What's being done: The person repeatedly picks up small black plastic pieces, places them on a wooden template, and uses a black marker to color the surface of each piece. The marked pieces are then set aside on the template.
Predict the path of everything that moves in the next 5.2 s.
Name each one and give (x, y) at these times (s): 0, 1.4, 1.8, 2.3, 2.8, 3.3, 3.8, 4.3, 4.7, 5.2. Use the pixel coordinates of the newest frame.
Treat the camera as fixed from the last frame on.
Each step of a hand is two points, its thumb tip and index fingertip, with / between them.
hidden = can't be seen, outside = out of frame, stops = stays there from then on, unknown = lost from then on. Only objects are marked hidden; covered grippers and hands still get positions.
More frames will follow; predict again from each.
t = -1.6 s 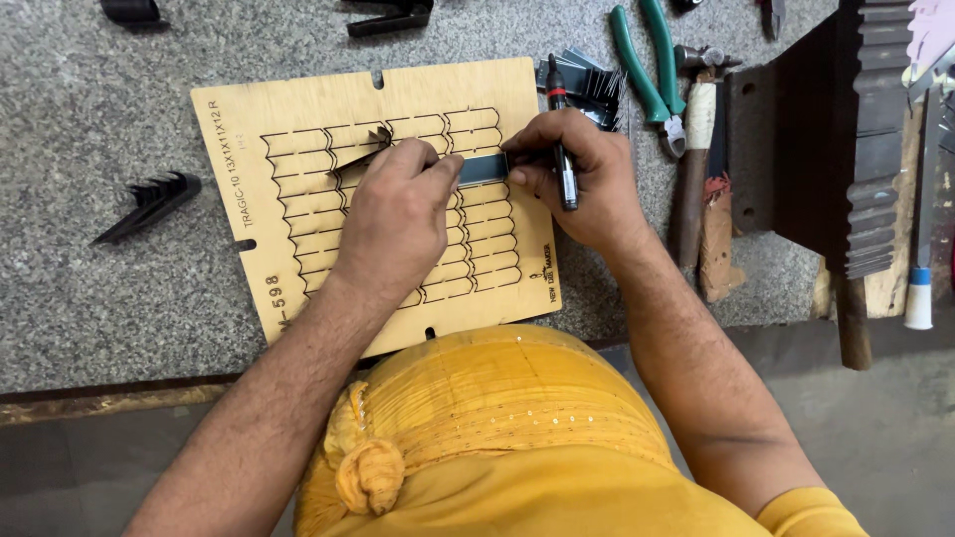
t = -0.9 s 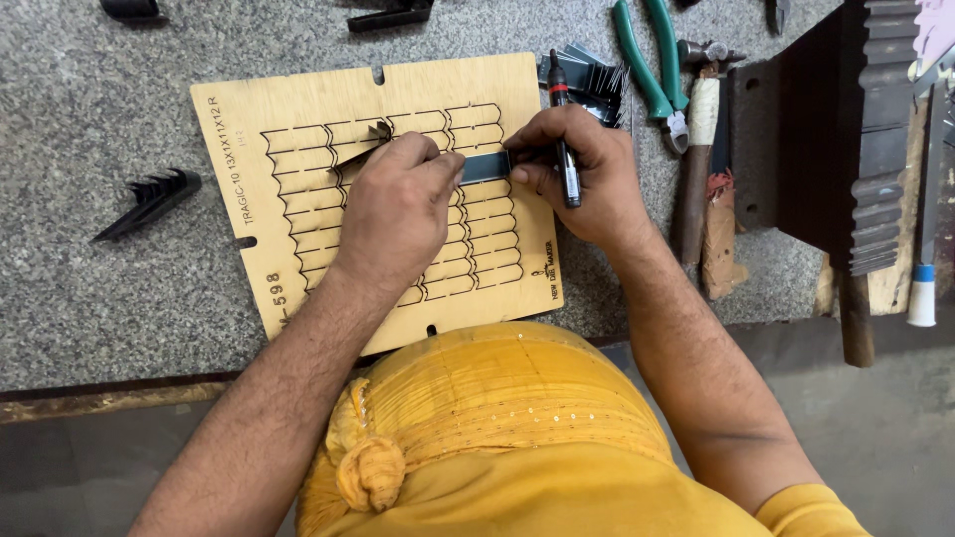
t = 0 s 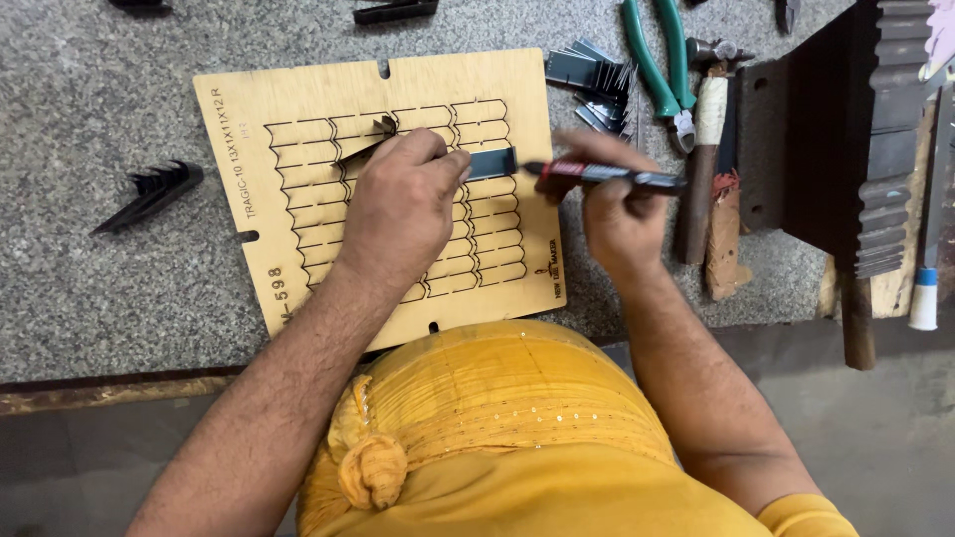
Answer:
black permanent marker: (604, 175) (568, 181) (610, 164) (585, 139) (580, 99) (631, 42) (643, 50) (577, 133) (564, 142) (547, 148)
small dark hooked strip: (489, 164) (489, 162) (489, 162) (513, 150) (535, 133) hidden hidden hidden hidden hidden
small dark hooked strip: hidden hidden hidden hidden hidden hidden hidden (343, 144) (490, 176) (488, 164)
left hand: (466, 170)/(464, 160) (458, 170)/(466, 158) (458, 167)/(465, 158) (444, 193)/(443, 166) (349, 180)/(336, 153) (314, 175)/(296, 148) (330, 181)/(304, 142) (314, 164)/(297, 152) (456, 199)/(463, 171) (468, 181)/(467, 162)
right hand: (602, 177)/(574, 137) (533, 187)/(533, 165) (567, 157)/(564, 122) (537, 139)/(552, 98) (559, 102)/(563, 68) (609, 48)/outside (611, 44)/outside (536, 143)/(555, 101) (519, 163)/(536, 116) (512, 178)/(519, 134)

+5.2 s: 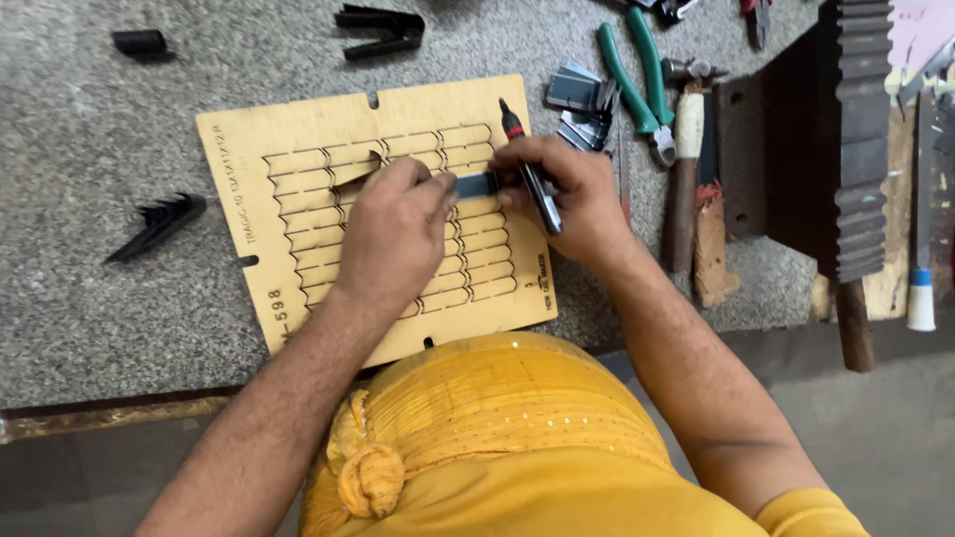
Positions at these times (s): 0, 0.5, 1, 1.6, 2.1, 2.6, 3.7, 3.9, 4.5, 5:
black permanent marker: (530, 167) (531, 162) (532, 161) (530, 162) (531, 162) (530, 161) (545, 196) (547, 196) (563, 167) (539, 153)
small dark hooked strip: (475, 185) (473, 186) (474, 187) (473, 186) (475, 185) (474, 186) (475, 184) (475, 184) (476, 185) (481, 163)
right hand: (498, 197)/(502, 156) (502, 186)/(504, 151) (500, 188)/(503, 147) (502, 184)/(501, 149) (500, 186)/(502, 151) (498, 189)/(503, 150) (519, 206)/(513, 184) (518, 204)/(510, 185) (537, 178)/(531, 145) (510, 177)/(512, 134)

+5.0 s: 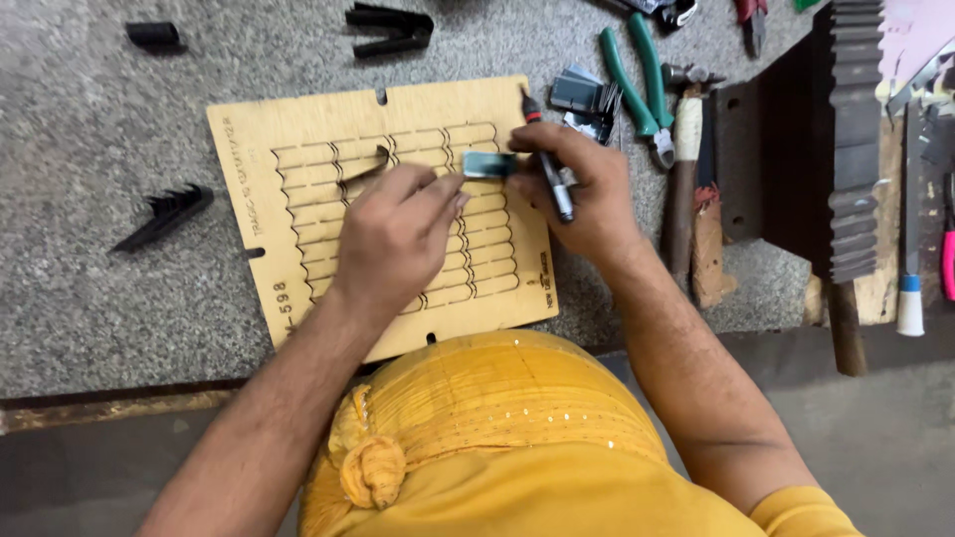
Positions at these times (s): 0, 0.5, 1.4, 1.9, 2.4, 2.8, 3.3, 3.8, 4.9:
black permanent marker: (546, 155) (615, 89) (586, 179) (545, 181) (551, 168) (547, 156) stops
small dark hooked strip: (366, 172) (366, 172) (294, 153) (471, 221) (482, 193) stops
left hand: (460, 200)/(456, 180) (328, 199)/(306, 168) (288, 168)/(280, 162) (457, 225)/(456, 186) (461, 208)/(459, 187) (455, 194)/(456, 179) (458, 197)/(457, 182) stops
right hand: (517, 179)/(520, 136) (605, 117)/(614, 56) (553, 184)/(552, 160) (490, 232)/(500, 175) (498, 210)/(508, 170) (502, 186)/(509, 160) (503, 184)/(512, 157) stops

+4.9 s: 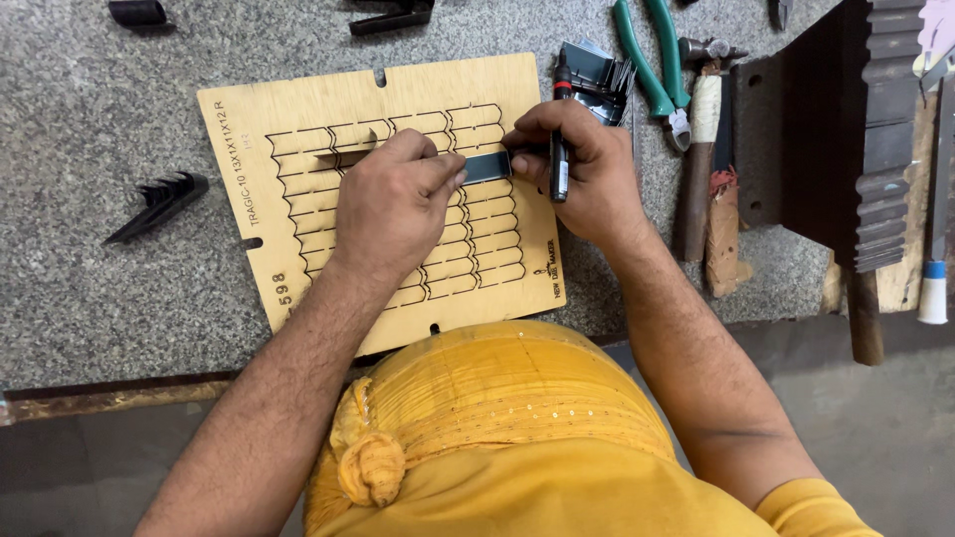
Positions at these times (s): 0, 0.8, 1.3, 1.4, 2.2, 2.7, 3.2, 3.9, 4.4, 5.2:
black permanent marker: (561, 130) (567, 179) (557, 182) (556, 180) (582, 168) (566, 137) (640, 61) (551, 153) (556, 129) (559, 129)
small dark hooked strip: (485, 167) (484, 167) (483, 167) (484, 167) (485, 167) (499, 146) hidden hidden hidden hidden
small dark hooked strip: (345, 157) (345, 157) (345, 157) (345, 157) (345, 157) (345, 157) (345, 157) (471, 178) (477, 165) (481, 168)
left hand: (464, 175)/(461, 165) (463, 175)/(461, 166) (462, 174)/(460, 165) (463, 174)/(460, 165) (464, 174)/(462, 165) (436, 180)/(435, 160) (305, 187)/(283, 146) (455, 207)/(444, 169) (454, 168)/(453, 159) (460, 171)/(455, 161)
right hand: (511, 160)/(520, 129) (547, 188)/(535, 166) (531, 187)/(527, 169) (530, 185)/(527, 167) (547, 174)/(542, 149) (526, 157)/(531, 110) (614, 83)/(634, 36) (505, 194)/(504, 147) (505, 173)/(513, 135) (509, 174)/(515, 138)

